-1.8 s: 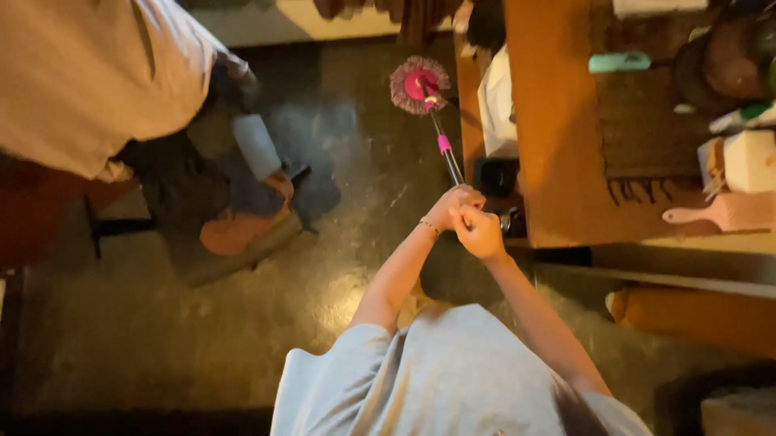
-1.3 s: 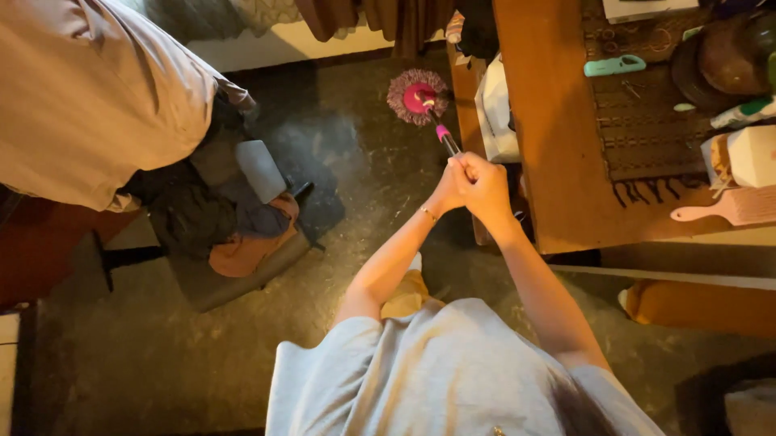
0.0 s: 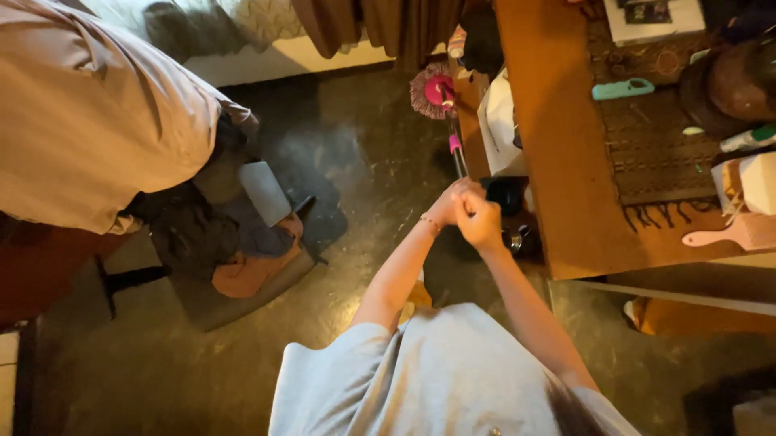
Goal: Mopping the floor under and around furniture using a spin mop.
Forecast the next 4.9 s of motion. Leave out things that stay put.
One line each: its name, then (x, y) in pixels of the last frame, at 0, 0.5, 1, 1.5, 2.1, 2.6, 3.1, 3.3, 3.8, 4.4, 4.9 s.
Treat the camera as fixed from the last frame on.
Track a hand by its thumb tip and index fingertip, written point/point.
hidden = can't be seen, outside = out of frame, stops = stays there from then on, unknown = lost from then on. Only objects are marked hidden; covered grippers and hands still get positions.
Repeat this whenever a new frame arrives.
pink spin mop: (455, 142) (455, 183) (475, 227) (435, 152) (434, 157) (454, 220) (411, 158) (396, 133) (400, 153) (412, 198) (374, 146)
left hand: (488, 215)/(481, 204) (501, 238)/(486, 237) (558, 303)/(541, 292) (489, 206)/(473, 202) (484, 213)/(475, 212) (525, 283)/(514, 276) (468, 209)/(460, 208) (445, 181)/(441, 183) (461, 208)/(448, 193) (475, 249)/(461, 248) (425, 186)/(427, 182)
right hand: (457, 197)/(465, 209) (469, 233)/(478, 248) (527, 314)/(538, 321) (447, 218)/(464, 226) (453, 221)/(469, 231) (505, 312)/(516, 318) (433, 228)/(457, 233) (411, 188)/(429, 197) (423, 204)/(436, 215) (445, 277)/(464, 282) (390, 205)/(410, 208)

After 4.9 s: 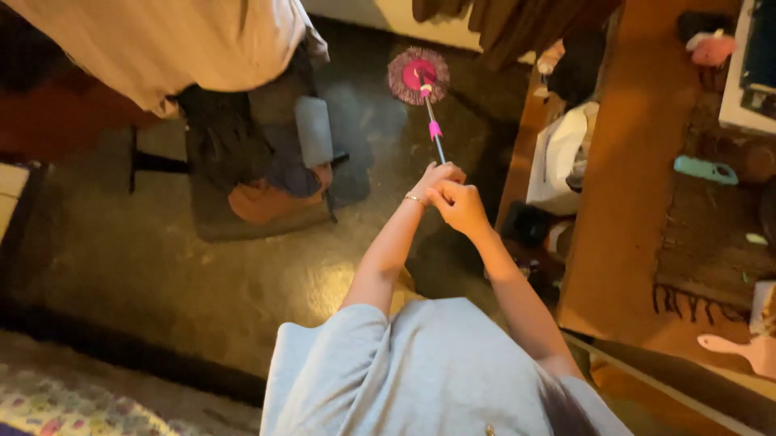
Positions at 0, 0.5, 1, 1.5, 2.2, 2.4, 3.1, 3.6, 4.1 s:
pink spin mop: (434, 128) (422, 143) (415, 209) (380, 200) (363, 198) (358, 238) (361, 217) (398, 239) (422, 260)
left hand: (463, 186)/(466, 183) (453, 208)/(448, 199) (472, 283)/(460, 261) (430, 267)/(421, 256) (408, 281)/(395, 270) (388, 321)/(394, 307) (407, 270)/(399, 268) (486, 295)/(481, 287) (508, 349)/(502, 339)
right hand: (430, 191)/(446, 202) (419, 197)/(426, 211) (424, 274)/(426, 285) (361, 282)/(371, 285) (354, 248)/(368, 259) (346, 331)/(373, 336) (339, 310)/(366, 305) (445, 286)/(443, 278) (474, 345)/(479, 336)

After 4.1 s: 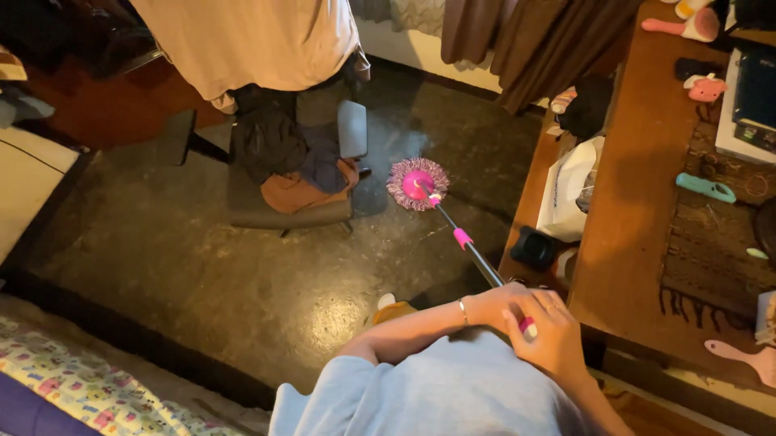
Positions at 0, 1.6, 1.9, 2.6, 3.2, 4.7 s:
pink spin mop: (462, 237) (424, 219) (426, 209) (404, 214) (399, 231) (419, 249)
left hand: (538, 332)/(532, 322) (472, 289)/(464, 297) (475, 290)/(473, 284) (406, 265)/(409, 264) (402, 312)/(394, 311) (432, 312)/(413, 328)
right hand: (511, 311)/(516, 303) (427, 331)/(420, 334) (421, 301)/(429, 302) (356, 294)/(360, 298) (365, 339)/(378, 340) (387, 361)/(401, 363)

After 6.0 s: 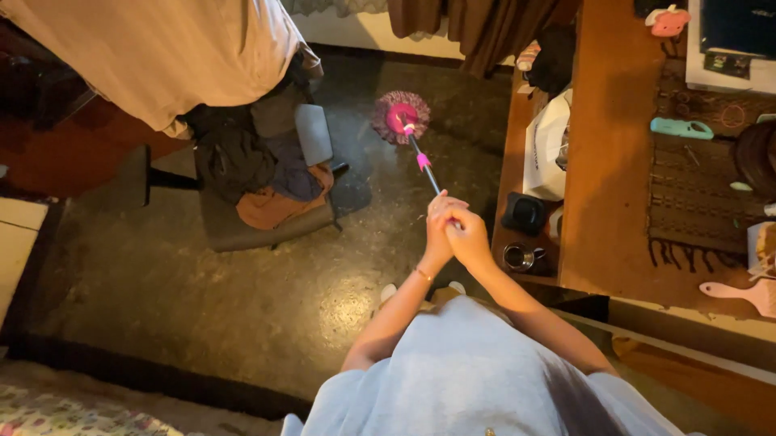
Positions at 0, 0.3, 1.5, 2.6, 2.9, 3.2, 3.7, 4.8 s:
pink spin mop: (423, 161) (417, 212) (385, 178) (442, 176) (443, 197) (444, 171) (434, 137) (425, 256)
left hand: (473, 219)/(468, 208) (454, 264)/(444, 275) (384, 244)/(374, 249) (457, 252)/(458, 226) (476, 282)/(466, 285) (469, 252)/(463, 252) (440, 204)/(445, 186) (468, 320)/(454, 322)
right hand: (443, 222)/(437, 226) (411, 302)/(421, 325) (340, 287)/(346, 286) (452, 248)/(457, 268) (436, 290)/(441, 308) (431, 257)/(437, 268) (418, 206)/(419, 212) (416, 364)/(428, 370)

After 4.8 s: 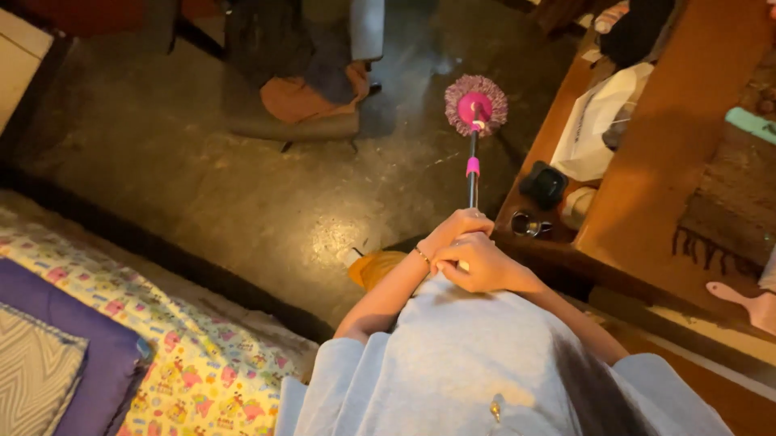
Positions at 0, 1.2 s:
pink spin mop: (473, 166) (328, 185)
left hand: (493, 242)/(476, 243) (332, 227)/(317, 228)
right hand: (436, 265)/(446, 274) (213, 268)/(230, 268)

